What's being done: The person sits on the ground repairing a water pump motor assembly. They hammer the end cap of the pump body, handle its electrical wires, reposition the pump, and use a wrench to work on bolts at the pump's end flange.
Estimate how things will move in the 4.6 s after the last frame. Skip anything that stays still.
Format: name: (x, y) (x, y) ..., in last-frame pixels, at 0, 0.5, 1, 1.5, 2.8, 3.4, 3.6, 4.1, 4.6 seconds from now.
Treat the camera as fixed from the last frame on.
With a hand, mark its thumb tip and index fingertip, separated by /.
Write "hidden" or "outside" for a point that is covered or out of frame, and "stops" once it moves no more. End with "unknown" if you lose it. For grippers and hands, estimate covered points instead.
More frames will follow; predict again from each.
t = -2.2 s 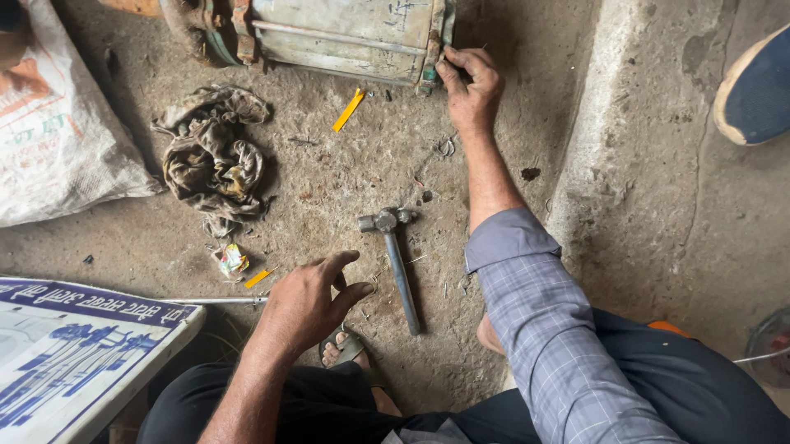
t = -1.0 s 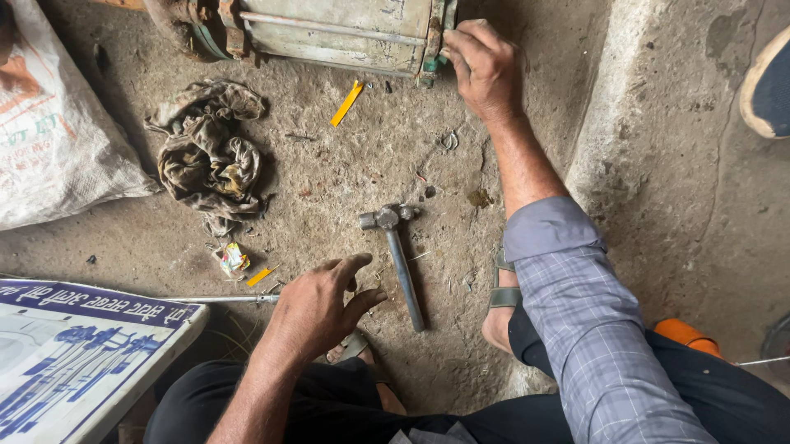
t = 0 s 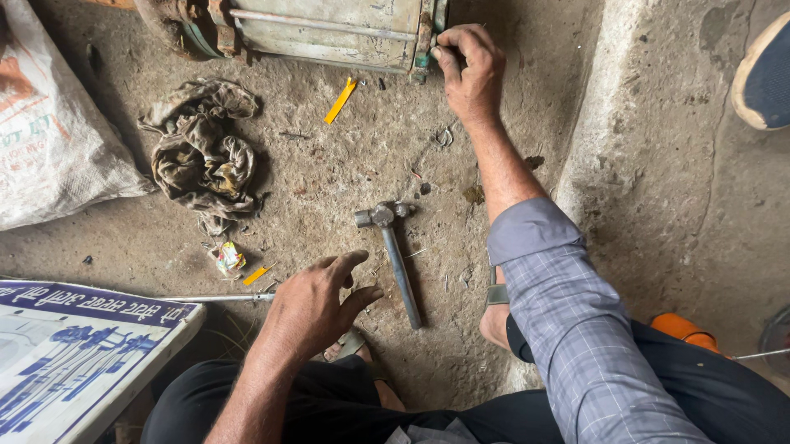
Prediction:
ball-peen hammer: (393, 250) (393, 250) (393, 250) (393, 250) (391, 247) (441, 187) (510, 126) (464, 139) (441, 138)
left hand: (378, 292)/(364, 252) (377, 295)/(363, 253) (381, 295)/(365, 253) (370, 307)/(353, 266) (382, 201)/(367, 180) (417, 47)/(427, 20) (422, 48)/(430, 22) (418, 53)/(427, 26) (410, 56)/(414, 27)
right hand: (435, 45)/(441, 37) (437, 46)/(438, 41) (440, 39)/(439, 47) (442, 30)/(441, 50) (382, 272)/(407, 258) (413, 201)/(421, 199) (456, 126)/(465, 126) (444, 143)/(452, 140) (423, 151)/(442, 134)

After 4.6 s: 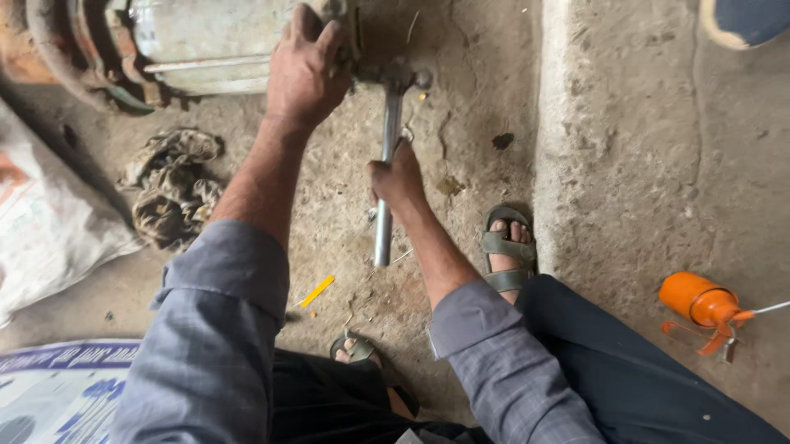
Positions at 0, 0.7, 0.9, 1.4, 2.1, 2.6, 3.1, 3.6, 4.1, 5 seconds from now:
ball-peen hammer: (390, 142) (428, 138) (391, 141) (389, 149) (340, 243) stops
left hand: (344, 66)/(339, 38) (338, 62)/(340, 34) (341, 60)/(343, 42) (342, 64)/(343, 46) (315, 156)/(317, 144) (313, 193)/(291, 156) (309, 187)/(276, 143) (270, 290)/(246, 251) (267, 331)/(243, 291) (258, 344)/(234, 293)
right hand: (381, 156)/(399, 134) (399, 153)/(410, 150) (386, 160)/(402, 144) (375, 165)/(392, 146) (346, 206)/(350, 199) (319, 211)/(318, 194) (313, 197)/(313, 188) (367, 97)/(369, 84) (365, 92)/(365, 85) (363, 87)/(366, 90)

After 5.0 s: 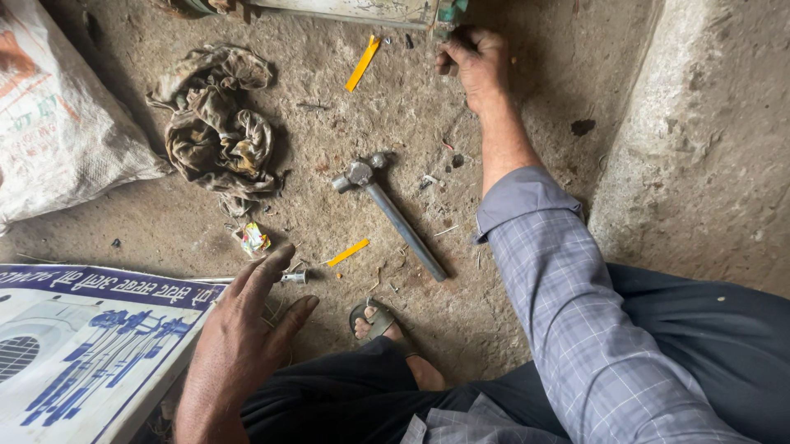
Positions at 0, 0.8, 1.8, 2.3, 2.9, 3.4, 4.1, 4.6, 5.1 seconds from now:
left hand: (313, 304)/(288, 245) (318, 305)/(291, 248) (329, 274)/(302, 223) (334, 269)/(304, 219) (331, 276)/(307, 225) (334, 269)/(307, 222) (338, 266)/(311, 217) (340, 265)/(313, 217) (345, 260)/(314, 210)
right hand: (442, 36)/(443, 40) (444, 35)/(443, 40) (433, 45)/(432, 35) (432, 45)/(428, 47) (442, 41)/(443, 24) (430, 44)/(432, 33) (433, 42)/(429, 36) (431, 41)/(427, 39) (428, 44)/(426, 44)

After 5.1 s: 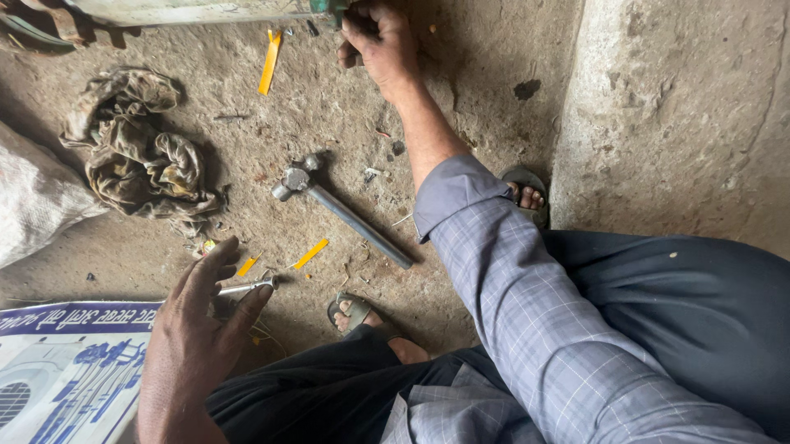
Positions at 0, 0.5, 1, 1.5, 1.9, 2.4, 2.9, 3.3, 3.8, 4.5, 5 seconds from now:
left hand: (266, 290)/(230, 242) (272, 292)/(230, 246) (287, 295)/(236, 244) (235, 308)/(183, 274) (281, 327)/(243, 304) unknown
right hand: (343, 21)/(344, 21) (352, 21)/(355, 22) outside outside unknown

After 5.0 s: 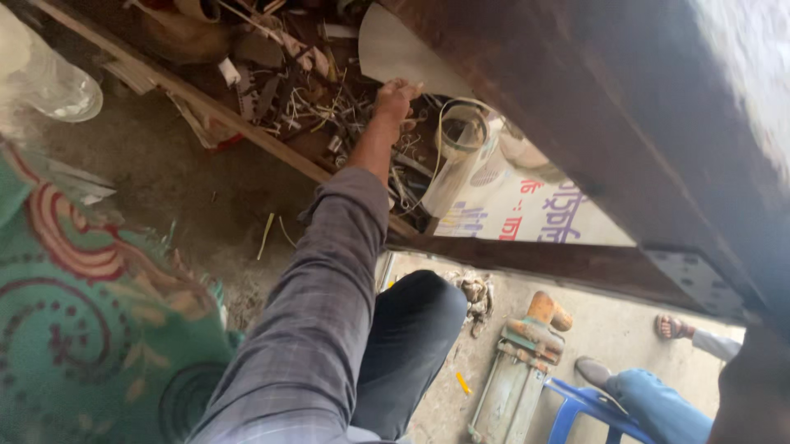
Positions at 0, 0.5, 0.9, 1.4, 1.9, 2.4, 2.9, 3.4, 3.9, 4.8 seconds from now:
grey-green water pump motor: (518, 372) (518, 372) (518, 372) (518, 372) (518, 372) (505, 375) (505, 361) (488, 350) (491, 354) (494, 356)
silver combination wrench: hidden hidden hidden (522, 389) outside outside outside outside outside outside
left hand: (423, 78)/(408, 75) (450, 53)/(453, 53) (434, 76)/(430, 75) (516, 422)/(516, 415) outside (489, 383)/(520, 390) (470, 384)/(507, 384) (460, 375)/(489, 382) (472, 380)/(489, 382) (473, 384)/(490, 382)

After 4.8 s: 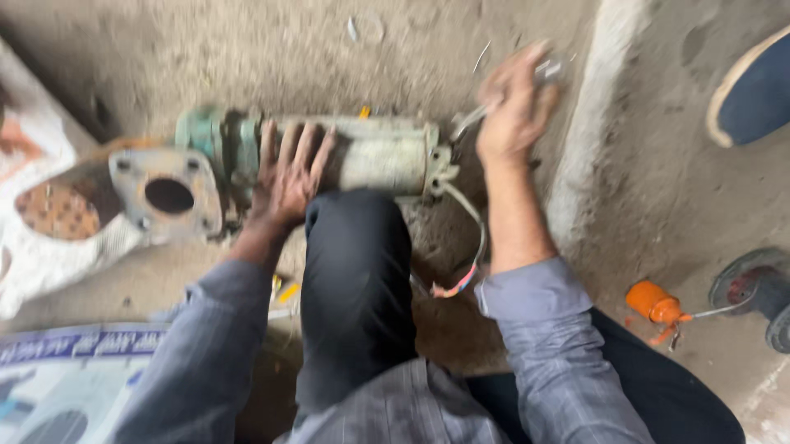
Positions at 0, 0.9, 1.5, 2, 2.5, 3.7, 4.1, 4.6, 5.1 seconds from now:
silver combination wrench: (500, 101) (492, 141) (453, 66) (479, 75) (460, 79) (473, 83) (461, 66) (473, 88) (487, 122)
left hand: (342, 183)/(328, 128) (323, 182)/(331, 143) (328, 167)/(337, 130) (327, 184)/(330, 140) (335, 193)/(331, 147) (336, 188)/(331, 140) (334, 180)/(332, 132) (337, 180)/(330, 131) (236, 155)/(189, 116)
right hand: (543, 57)/(514, 95) (482, 106)/(474, 138) outside outside/(489, 25) outside/(448, 8) outside/(479, 14) outside (502, 0)/(489, 21) (518, 100)/(501, 110)

